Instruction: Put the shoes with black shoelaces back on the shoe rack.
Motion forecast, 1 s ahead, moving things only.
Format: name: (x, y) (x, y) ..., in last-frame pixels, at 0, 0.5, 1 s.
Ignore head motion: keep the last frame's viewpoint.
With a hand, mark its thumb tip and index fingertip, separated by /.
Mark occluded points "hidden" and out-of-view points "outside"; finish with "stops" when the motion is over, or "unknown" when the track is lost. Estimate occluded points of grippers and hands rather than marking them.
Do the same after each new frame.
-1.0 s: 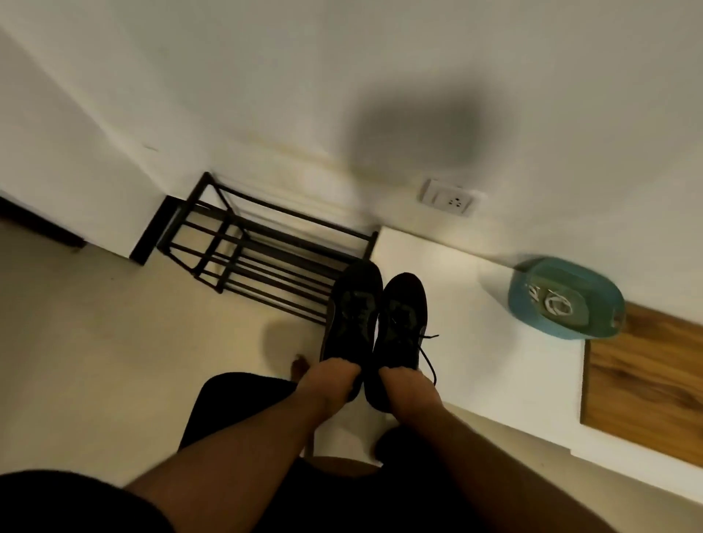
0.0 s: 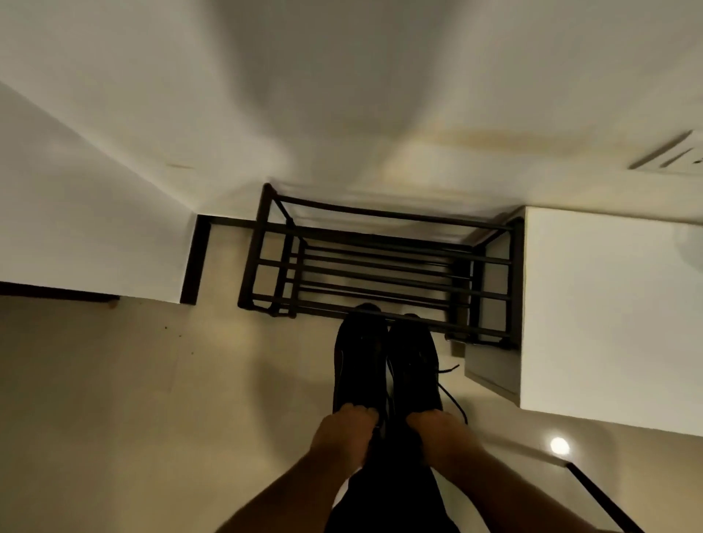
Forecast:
black lace-up shoe: (360, 365) (379, 277) (383, 263)
black lace-up shoe: (414, 371) (424, 290) (426, 266)
left hand: (366, 435)/(371, 421) (375, 332)/(385, 312) (375, 314)/(380, 289)
right hand: (416, 436)/(409, 431) (430, 340)/(414, 321) (415, 317)/(408, 298)

